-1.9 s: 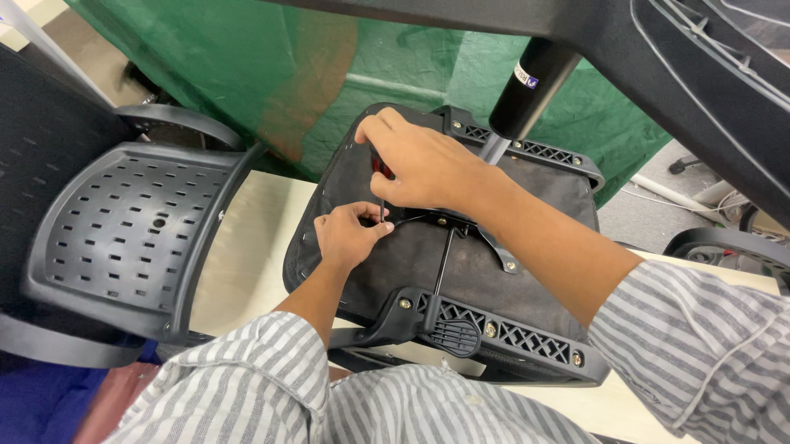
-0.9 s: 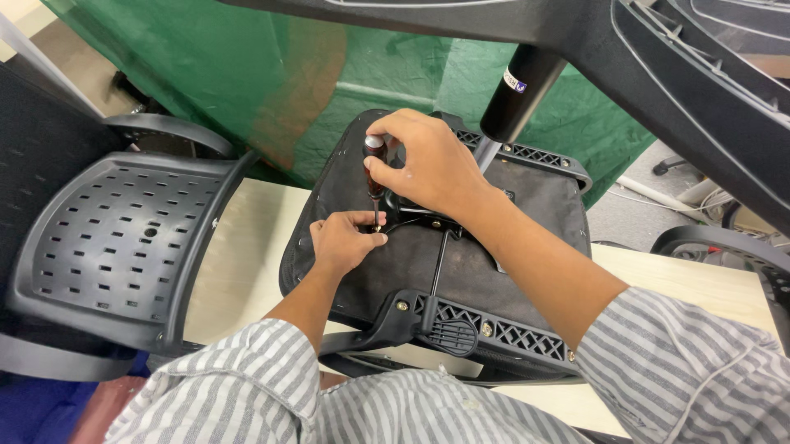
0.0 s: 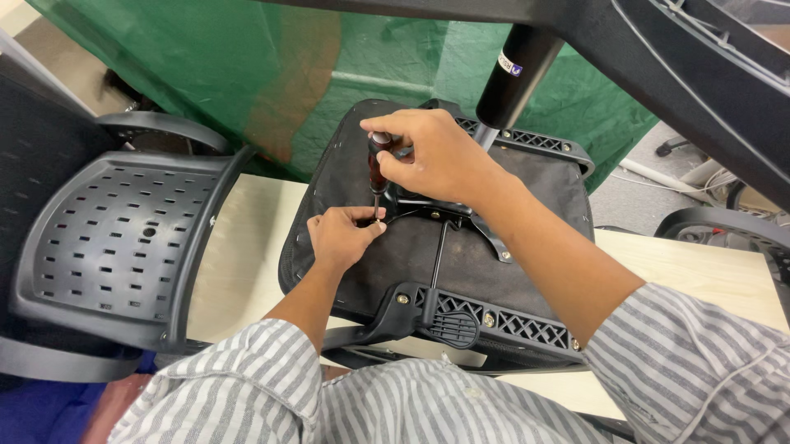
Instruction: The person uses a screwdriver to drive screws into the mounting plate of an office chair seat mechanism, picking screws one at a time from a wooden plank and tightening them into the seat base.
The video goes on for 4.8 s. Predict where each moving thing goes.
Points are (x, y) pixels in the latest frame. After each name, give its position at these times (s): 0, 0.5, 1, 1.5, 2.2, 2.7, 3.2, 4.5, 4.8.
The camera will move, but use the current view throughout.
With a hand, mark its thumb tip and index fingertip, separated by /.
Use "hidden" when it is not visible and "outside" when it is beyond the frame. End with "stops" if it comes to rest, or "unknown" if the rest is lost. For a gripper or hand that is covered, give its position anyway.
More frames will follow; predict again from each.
red-handled screwdriver: (377, 178) (375, 181) (383, 183) (376, 178) (376, 181) (362, 184) (365, 183) (368, 188) (372, 186)
right hand: (385, 158)/(366, 125) (352, 162)/(386, 144) (350, 158)/(363, 136) (375, 164)/(368, 140) (369, 160)/(398, 146) (360, 172)/(344, 138) (350, 165)/(355, 131) (369, 175)/(365, 144) (369, 171)/(377, 149)

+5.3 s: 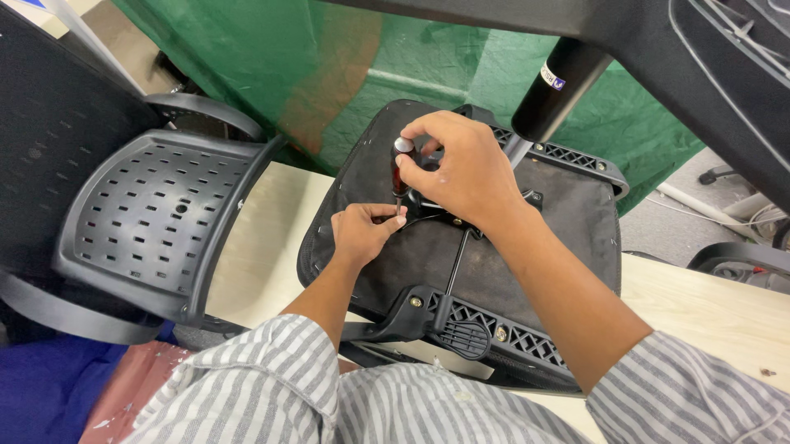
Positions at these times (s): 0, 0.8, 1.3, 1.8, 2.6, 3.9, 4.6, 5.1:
red-handled screwdriver: (400, 180) (401, 187) (396, 175) (378, 174) (382, 185) (387, 183) stops
left hand: (403, 219)/(399, 210) (408, 233)/(401, 218) (406, 239)/(399, 213) (412, 244)/(397, 209) stops
right hand: (404, 163)/(410, 142) (400, 165)/(389, 130) (397, 155)/(389, 124) (378, 154)/(365, 123) (359, 162)/(381, 142) (388, 162)/(387, 139) (380, 160)/(372, 132) (388, 165)/(391, 130)

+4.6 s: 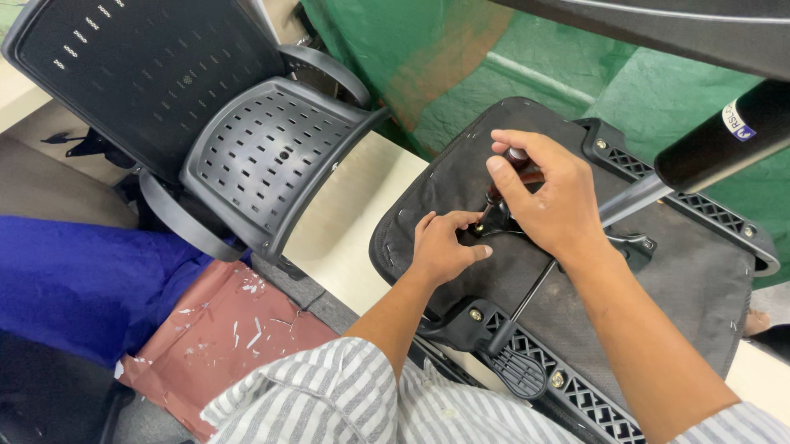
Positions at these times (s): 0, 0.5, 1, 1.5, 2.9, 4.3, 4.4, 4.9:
small brass screw: (478, 227) (478, 227) (478, 227) hidden hidden hidden (462, 220) (463, 221)
left hand: (488, 254)/(482, 219) (488, 254)/(481, 219) (490, 238)/(478, 219) (486, 217)/(479, 215) (478, 215)/(478, 212) (484, 236)/(474, 233) (486, 233)/(479, 224) (476, 229)/(474, 237)
right hand: (496, 164)/(497, 133) (501, 170)/(515, 134) (491, 160)/(544, 170) (498, 152)/(525, 156) (511, 175)/(523, 153) (494, 175)/(511, 159) stops

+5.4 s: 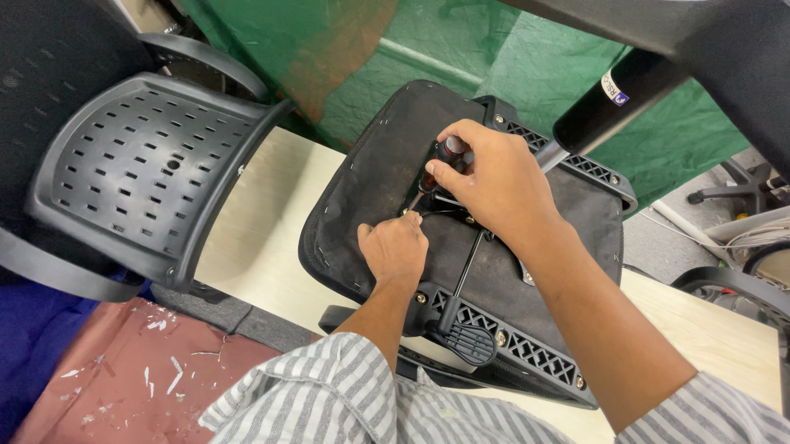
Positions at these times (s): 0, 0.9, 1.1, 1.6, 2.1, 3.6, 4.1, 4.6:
red-handled screwdriver: (428, 179) (424, 179) (427, 181) (425, 177) (432, 194) (432, 172) (442, 173) (444, 180)
left hand: (414, 218)/(414, 224) (419, 220)/(411, 226) (419, 220)/(412, 227) (421, 226)/(403, 213) (424, 223)/(411, 221) (417, 222)/(417, 223) (414, 222)/(395, 205) (430, 228)/(400, 205)
right hand: (434, 169)/(444, 150) (416, 163)/(436, 149) (417, 155)/(444, 149) (414, 154)/(433, 134) (427, 187)/(436, 152) (420, 161)/(456, 153) (434, 154)/(457, 138) (461, 154)/(468, 129)

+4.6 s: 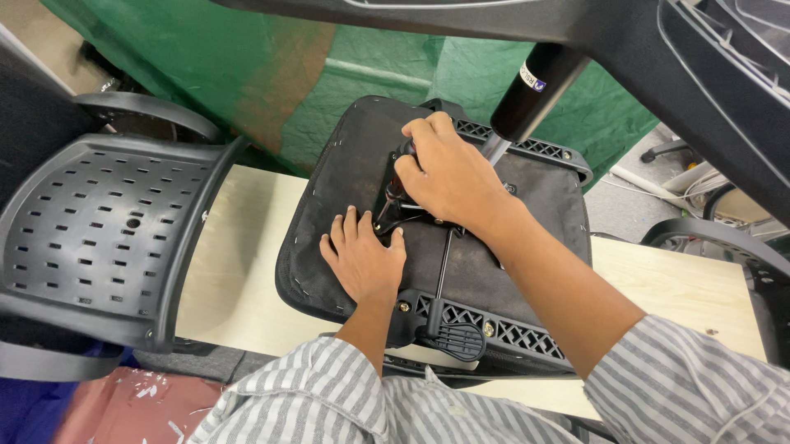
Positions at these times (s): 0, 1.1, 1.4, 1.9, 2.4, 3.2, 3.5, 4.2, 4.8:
red-handled screwdriver: (395, 185) (379, 176) (382, 177) (385, 180) (380, 184) (383, 179) (385, 177) (382, 178) (389, 184)
right hand: (405, 158)/(408, 132) (374, 162)/(376, 122) (387, 156)/(382, 109) (371, 158)/(406, 143) (362, 154)/(372, 144) (387, 154)/(370, 108) (380, 154)/(389, 134) (394, 159)/(382, 131) (381, 153)/(429, 162)

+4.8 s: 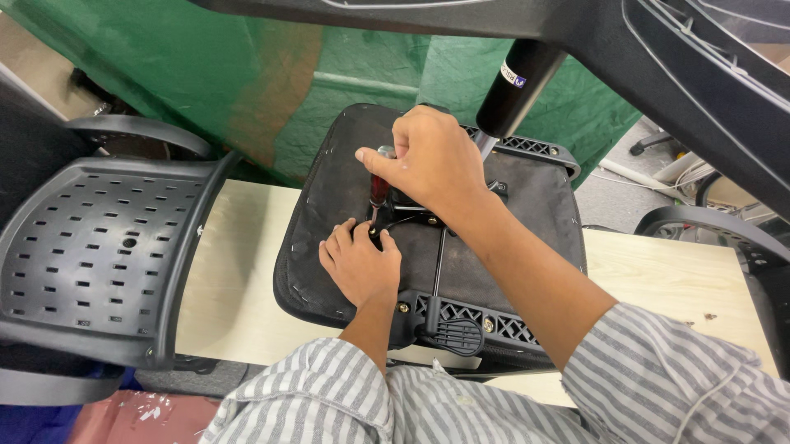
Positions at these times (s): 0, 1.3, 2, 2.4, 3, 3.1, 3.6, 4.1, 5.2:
red-handled screwdriver: (379, 191) (390, 183) (386, 185) (373, 178) (371, 166) (371, 166) (380, 180) stops
right hand: (369, 161)/(416, 167) (389, 174)/(397, 139) (351, 153)/(412, 149) (375, 154)/(394, 146) (362, 135)/(373, 106) (372, 142)/(371, 108) (372, 159)/(406, 148) (360, 141)/(407, 154) (374, 160)/(401, 144)

